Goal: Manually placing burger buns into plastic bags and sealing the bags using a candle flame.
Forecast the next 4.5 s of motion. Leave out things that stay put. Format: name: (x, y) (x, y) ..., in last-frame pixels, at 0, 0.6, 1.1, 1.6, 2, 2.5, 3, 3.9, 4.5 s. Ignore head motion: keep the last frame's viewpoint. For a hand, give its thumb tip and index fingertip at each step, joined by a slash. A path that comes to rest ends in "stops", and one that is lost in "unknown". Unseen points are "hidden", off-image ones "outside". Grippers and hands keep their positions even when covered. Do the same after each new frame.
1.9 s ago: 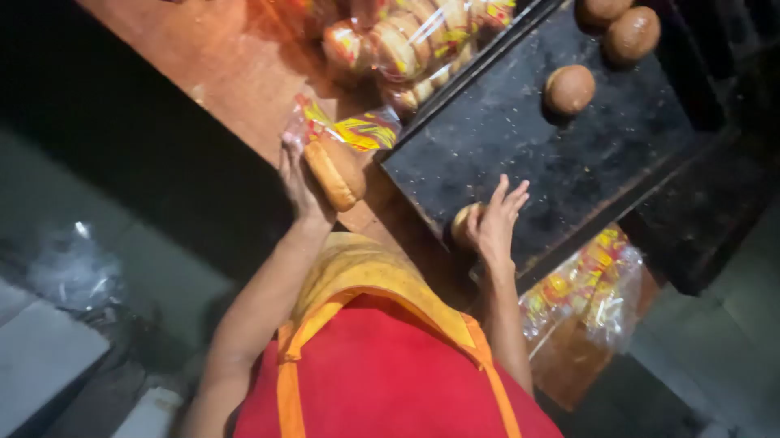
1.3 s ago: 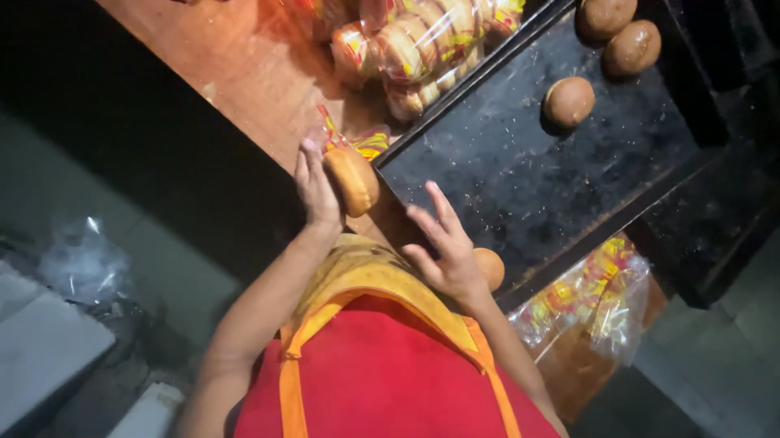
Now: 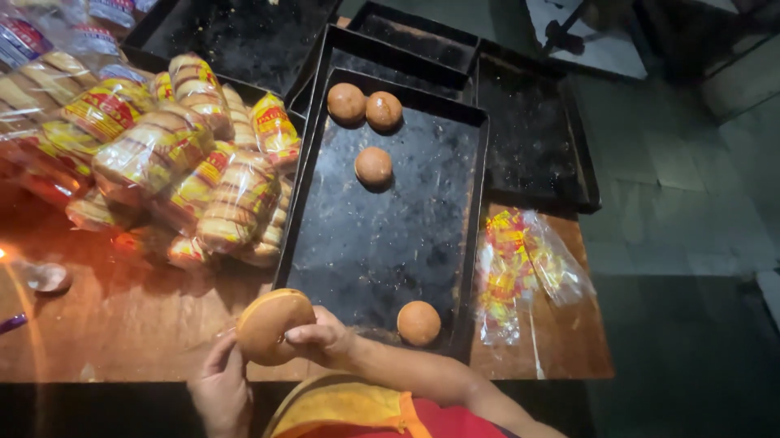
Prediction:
clear plastic bag with yellow and red print: (219, 345) (204, 354) (192, 360) (243, 352) (232, 354) (226, 354) (202, 372) (221, 360) (199, 370)
round burger bun: (275, 326) (263, 342) (241, 342) (248, 355) (222, 354) (223, 351) hidden hidden hidden
round burger bun: (418, 322) (418, 322) (418, 322) (418, 322) (409, 325) (416, 316) (209, 374) (214, 361) (195, 367)
round burger bun: (373, 165) (373, 165) (373, 165) (373, 165) (373, 165) (373, 165) (373, 165) (361, 165) (223, 332)
left hand: (241, 339)/(240, 329) (213, 346)/(218, 345) (285, 329)/(281, 335) (200, 322)/(204, 325) (187, 331)/(187, 336) (182, 341)/(179, 346) (181, 359)/(179, 355) (175, 356)/(176, 355) (169, 361)/(170, 360)
right hand: (293, 334)/(270, 316) (275, 360)/(260, 330) (259, 358)/(243, 355) (319, 325)/(323, 321) (406, 352)/(404, 305) (411, 333)/(419, 304) (243, 376)/(203, 366) (348, 176)/(365, 145) (239, 349)/(226, 297)

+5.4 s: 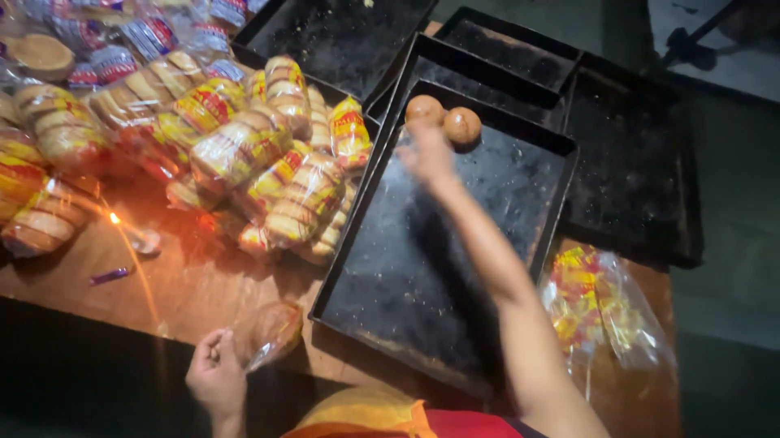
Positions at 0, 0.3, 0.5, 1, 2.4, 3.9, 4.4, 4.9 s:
clear plastic bag with yellow and red print: (269, 335) (271, 341) (271, 344) (278, 327) (268, 347) (272, 341) (271, 337) (156, 361)
round burger bun: (273, 328) (274, 332) (273, 331) (268, 328) hidden hidden hidden (145, 367)
round burger bun: (461, 125) (457, 126) (450, 162) (317, 314) (270, 346) hidden hidden (168, 336)
round burger bun: (424, 113) (424, 113) (424, 113) (424, 113) (424, 113) (300, 314) (307, 301) (299, 291)
left hand: (225, 335)/(224, 332) (223, 346)/(220, 344) (227, 349)/(225, 348) (238, 327)/(241, 326) (220, 334)/(218, 333) (252, 342)/(249, 342) (246, 322)/(248, 321) (100, 400)/(167, 318)
right hand: (398, 149)/(409, 127) (439, 143)/(463, 108) (481, 147)/(438, 142) (360, 306)/(312, 289) (369, 204)/(373, 171) (281, 347)/(283, 316) (273, 336)/(278, 338) (228, 296)/(235, 296)

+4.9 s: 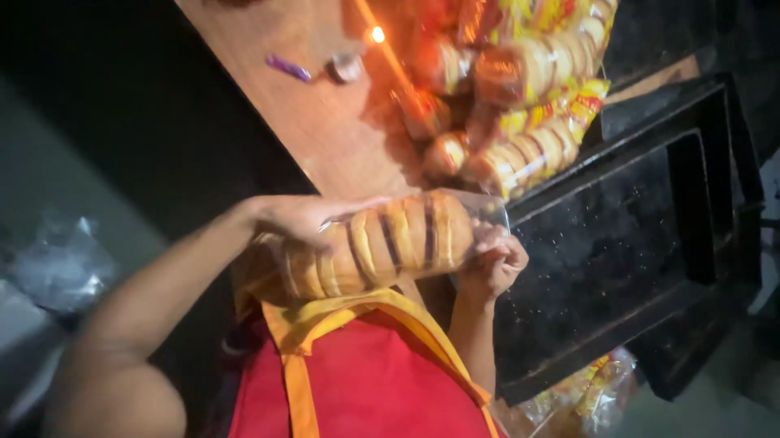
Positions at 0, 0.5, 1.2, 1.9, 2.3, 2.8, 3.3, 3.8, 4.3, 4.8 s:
clear plastic bag with yellow and red print: (380, 246) (327, 171) (368, 103) (358, 83) (354, 78) (354, 76) (361, 68) (355, 83) (353, 81) (361, 94)
round burger bun: (302, 268) (234, 190) hidden hidden hidden hidden hidden hidden hidden hidden
round burger bun: (339, 259) (277, 187) hidden hidden hidden hidden hidden hidden hidden hidden
round burger bun: (373, 247) (318, 176) hidden hidden hidden hidden hidden hidden hidden hidden
round burger bun: (411, 236) (356, 168) hidden hidden hidden hidden hidden hidden hidden hidden
round burger bun: (450, 230) (418, 204) (360, 128) (357, 120) hidden hidden hidden hidden hidden hidden
left hand: (340, 260)/(390, 200) (275, 195)/(339, 117) (353, 142)/(344, 63) (346, 134)/(330, 47) (353, 115)/(354, 88) (350, 101)/(357, 88) (357, 103)/(357, 92) (343, 138)/(340, 115) (359, 108)/(351, 98) (358, 99)/(365, 96)
right hand: (501, 251)/(482, 242) (454, 190)/(441, 186) (358, 135)/(374, 115) (377, 114)/(381, 96) (346, 131)/(348, 114) (344, 120)/(386, 71) (358, 118)/(359, 100) (341, 137)/(342, 88) (358, 92)/(360, 81) (378, 103)/(408, 65)

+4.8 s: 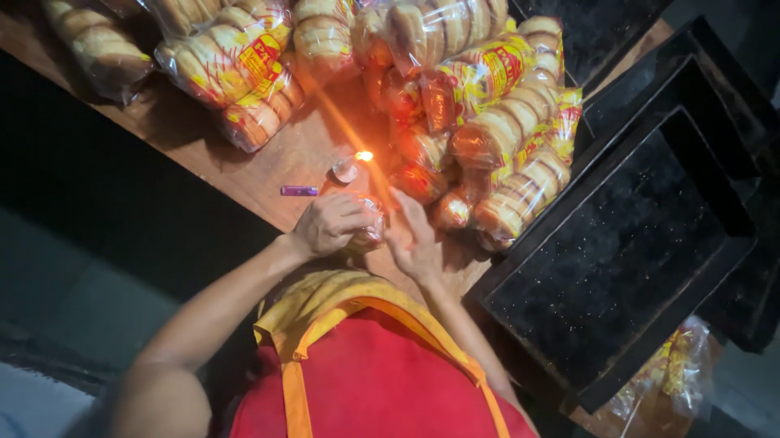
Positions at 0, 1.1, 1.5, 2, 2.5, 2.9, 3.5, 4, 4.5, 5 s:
clear plastic bag with yellow and red print: (366, 223) (362, 220) (369, 217) (365, 221) (376, 239) (416, 234) (439, 258) (432, 250) stops
lit candle on a small round base: (345, 169) (345, 169) (345, 169) (345, 169) (345, 169) (345, 169) (351, 175) (271, 167) outside outside
left hand: (365, 227)/(369, 224) (356, 173)/(354, 170) (354, 169)/(351, 170) (365, 189)/(360, 190) (374, 216)/(366, 205) (360, 203)/(343, 175) (358, 184)/(349, 152) (277, 177)/(264, 147) outside outside
right hand: (382, 228)/(395, 193) (384, 168)/(384, 182) (377, 161)/(374, 162) (380, 184)/(390, 172) (391, 256)/(400, 213) (406, 262)/(438, 212) (418, 264)/(449, 238) (334, 270)/(358, 249) (70, 212)/(67, 187) outside

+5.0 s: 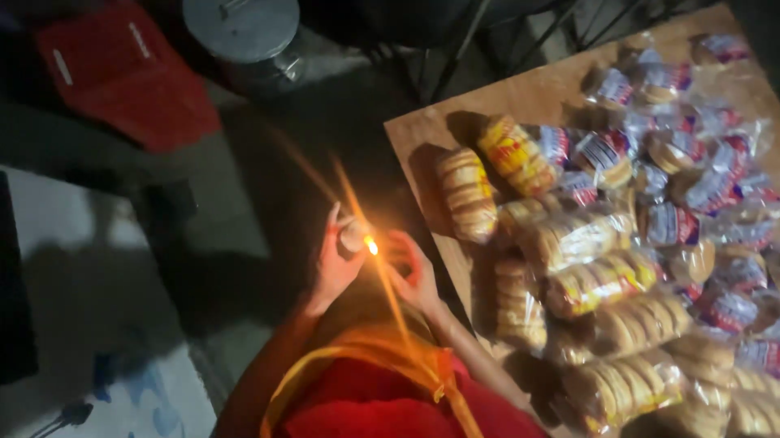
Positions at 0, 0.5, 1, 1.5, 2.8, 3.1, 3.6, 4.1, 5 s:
lit candle on a small round base: (352, 236) (358, 93) (402, 42) outside (688, 29) (729, 43) (768, 97) (763, 147) (765, 142)
single bun packet with blue and red label: (721, 49) (721, 49) (721, 49) (721, 49) (721, 49) (721, 49) (721, 49) (721, 49) (746, 70)
left hand: (363, 246)/(340, 210) (353, 100)/(339, 37) (378, 25)/outside outside (670, 41)/(690, 50) (724, 46)/(740, 56) (758, 100)/(779, 113) (755, 143)/(774, 159) outside
right hand: (383, 268)/(393, 234) (350, 118)/(378, 98) (387, 46)/(412, 39) (463, 1)/outside (677, 19)/(713, 28) (684, 48)/(695, 55) (654, 30)/(670, 31) (696, 29)/(693, 40) (747, 65)/(741, 83)

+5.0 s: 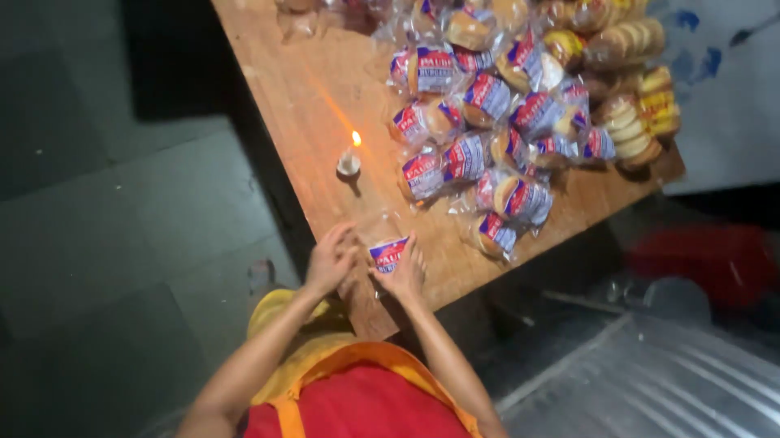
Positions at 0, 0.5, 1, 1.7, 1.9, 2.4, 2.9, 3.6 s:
single bun packet with blue and red label: (388, 252) (352, 246) (297, 238) (335, 196) (334, 191) (333, 196) (289, 191) (75, 93)
left hand: (355, 249)/(352, 224) (318, 260)/(319, 254) (288, 232)/(295, 221) (337, 158)/(335, 161) (337, 149)/(335, 160) (338, 159)/(334, 166) (277, 177)/(267, 177) (62, 87)/(71, 68)
right hand: (370, 266)/(416, 225) (327, 253)/(338, 234) (285, 230)/(295, 221) (352, 166)/(344, 166) (356, 161)/(344, 162) (356, 166)/(343, 169) (304, 198)/(309, 203) (93, 82)/(91, 57)

